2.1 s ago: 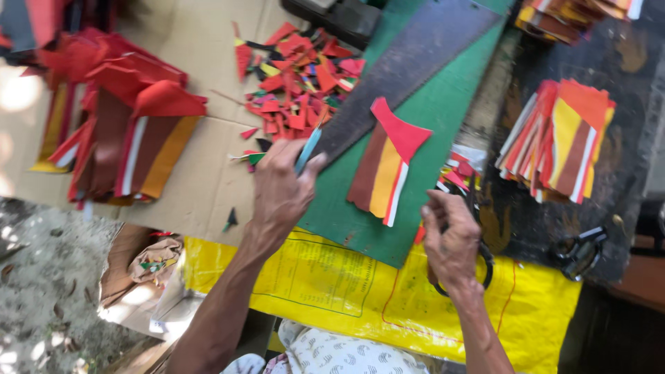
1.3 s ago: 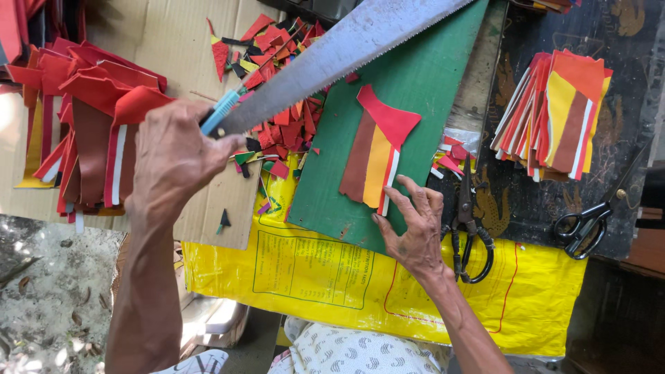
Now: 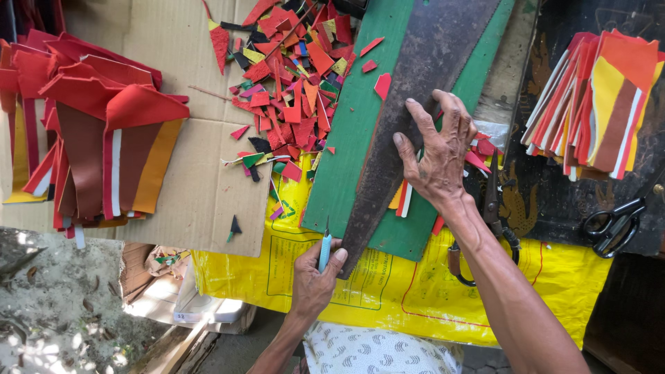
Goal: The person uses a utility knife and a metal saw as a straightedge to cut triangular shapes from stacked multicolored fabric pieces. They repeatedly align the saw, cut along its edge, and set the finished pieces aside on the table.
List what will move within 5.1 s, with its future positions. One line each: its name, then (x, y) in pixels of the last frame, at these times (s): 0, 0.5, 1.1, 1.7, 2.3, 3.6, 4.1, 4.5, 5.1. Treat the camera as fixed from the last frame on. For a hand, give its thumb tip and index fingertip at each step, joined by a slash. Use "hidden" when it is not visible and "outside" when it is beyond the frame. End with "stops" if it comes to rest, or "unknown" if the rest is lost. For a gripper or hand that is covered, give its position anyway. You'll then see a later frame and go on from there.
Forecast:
handleless metal saw blade: (409, 112) (408, 111) (407, 109) (407, 110) (407, 109) (423, 92) (426, 85) stops
light blue utility knife: (325, 252) (323, 252) (324, 251) (323, 252) (324, 250) (377, 123) (388, 104) (388, 105) (384, 125)
left hand: (344, 252)/(346, 247) (343, 251)/(344, 250) (344, 250)/(343, 249) (344, 249)/(343, 247) (344, 249)/(343, 248) (385, 120)/(387, 109) (391, 103)/(389, 101) (391, 106)/(386, 115) (384, 127)/(380, 133)
right hand: (396, 137)/(410, 104) (396, 136)/(409, 101) (394, 149)/(409, 102) (397, 197)/(409, 101) (396, 197)/(409, 101) (397, 155)/(407, 90) (396, 153)/(406, 84) (402, 153)/(404, 83) (395, 153)/(405, 85)

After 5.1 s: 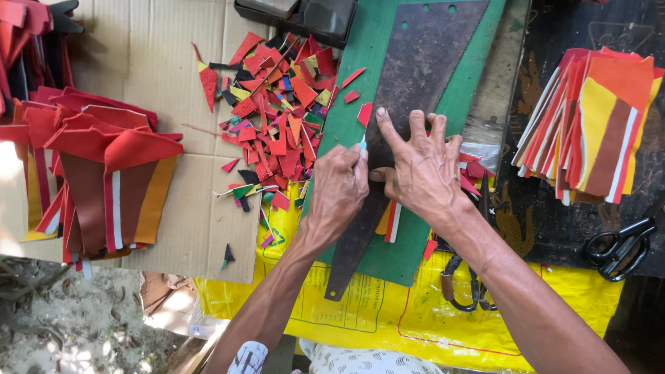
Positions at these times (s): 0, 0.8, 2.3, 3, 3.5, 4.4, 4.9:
handleless metal saw blade: (402, 110) (402, 111) (402, 108) (401, 108) (399, 116) (388, 116) (338, 84)
light blue utility knife: (363, 153) (356, 158) (362, 135) (363, 135) (350, 162) (312, 272) (183, 207)
striped fabric piece with red top: (390, 215) (390, 215) (390, 215) (390, 215) (390, 215) (390, 215) (364, 203)
left hand: (363, 155)/(360, 160) (359, 157)/(359, 155) (363, 133)/(361, 130) (365, 136)/(361, 146) (353, 162)/(353, 159) (331, 282)/(313, 278) (207, 199)/(204, 181)
right hand: (377, 179)/(381, 114) (379, 170)/(381, 114) (378, 172)/(379, 114) (384, 172)/(379, 112) (377, 170)/(378, 112) (381, 165)/(408, 119) (395, 187)/(356, 157)

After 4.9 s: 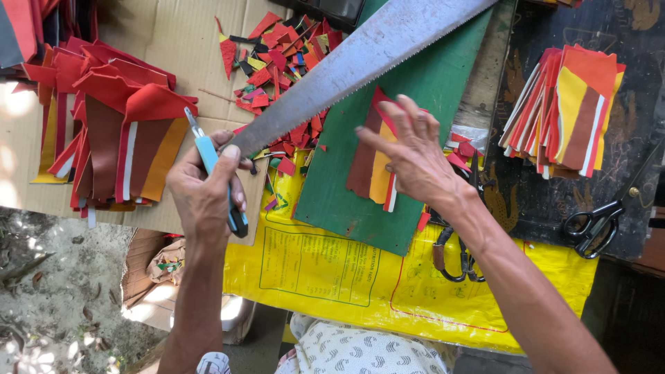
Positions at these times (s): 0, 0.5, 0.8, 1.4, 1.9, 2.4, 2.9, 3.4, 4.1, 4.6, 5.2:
handleless metal saw blade: (359, 57) (350, 61) (362, 70) (398, 96) (407, 115) stops
light blue utility knife: (209, 158) (201, 154) (217, 165) (300, 213) (323, 252) (328, 250) stops
striped fabric piece with red top: (378, 156) (410, 159) (393, 175) (394, 165) (391, 192) stops
left hand: (232, 151)/(230, 138) (225, 143)/(226, 137) (240, 156)/(245, 151) (322, 209)/(324, 214) (341, 244)/(344, 244) (344, 243)/(346, 242) (346, 243)/(347, 242) (346, 243)/(347, 244) stops
right hand: (397, 166)/(365, 134) (426, 163)/(433, 132) (392, 232)/(411, 185) (378, 202)/(399, 169) (390, 196)/(431, 144) (391, 203)/(407, 130) (393, 205)/(406, 129) (394, 205)/(407, 128) (393, 204)/(407, 129) (381, 174)/(388, 119) (383, 191)/(386, 118)

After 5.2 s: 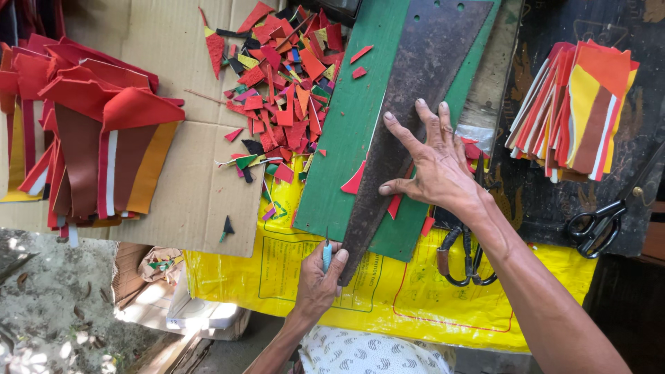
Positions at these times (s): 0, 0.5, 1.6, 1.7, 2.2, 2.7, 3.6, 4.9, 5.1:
light blue utility knife: (327, 258) (323, 257) (318, 7) (309, 5) (329, 23) outside (328, 29) (368, 132) (371, 135)
left hand: (344, 252)/(349, 254) (341, 249)/(346, 249) (323, 11)/(317, 5) (319, 7)/(313, 9) (318, 10)/(320, 13) (317, 19)/(319, 14) (317, 2)/(325, 26) (371, 138)/(374, 130) (375, 139)/(376, 134)
right hand: (382, 198)/(388, 120) (389, 207)/(387, 117) (378, 186)/(384, 109) (377, 184)/(384, 107) (377, 181)/(383, 105) (377, 181)/(383, 105) (378, 181)/(385, 106) (381, 185)/(386, 113) (383, 183)/(388, 112)

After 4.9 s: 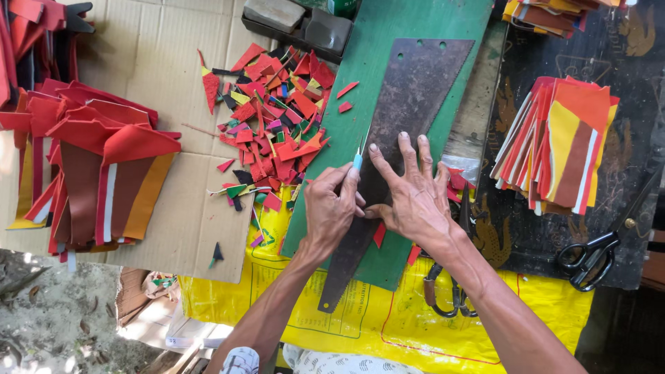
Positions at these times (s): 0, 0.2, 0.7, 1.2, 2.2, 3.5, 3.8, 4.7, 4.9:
light blue utility knife: (355, 166) (358, 168) (359, 169) (359, 172) (357, 184) (332, 209) (355, 177) stops
left hand: (358, 173)/(361, 163) (361, 173)/(364, 167) (359, 173)/(361, 167) (358, 177)/(359, 176) (356, 189)/(355, 191) (333, 216)/(334, 203) (356, 183)/(359, 175) stops

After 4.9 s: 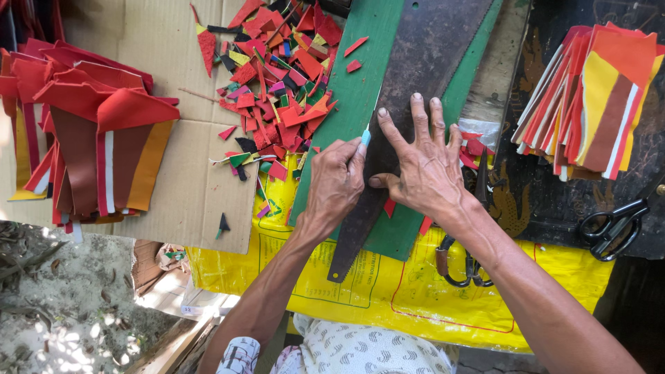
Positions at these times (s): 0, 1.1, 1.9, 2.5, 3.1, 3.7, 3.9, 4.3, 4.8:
light blue utility knife: (364, 141) (356, 182) (356, 191) (349, 183) (366, 135) (359, 160) (357, 169) (354, 179) (353, 189)
left hand: (362, 146)/(364, 141) (354, 190)/(355, 178) (352, 203)/(353, 194) (346, 193)/(348, 180) (364, 138)/(366, 131) (358, 167)/(357, 164) (355, 176)/(356, 170) (352, 186)/(355, 175) (351, 200)/(353, 191)

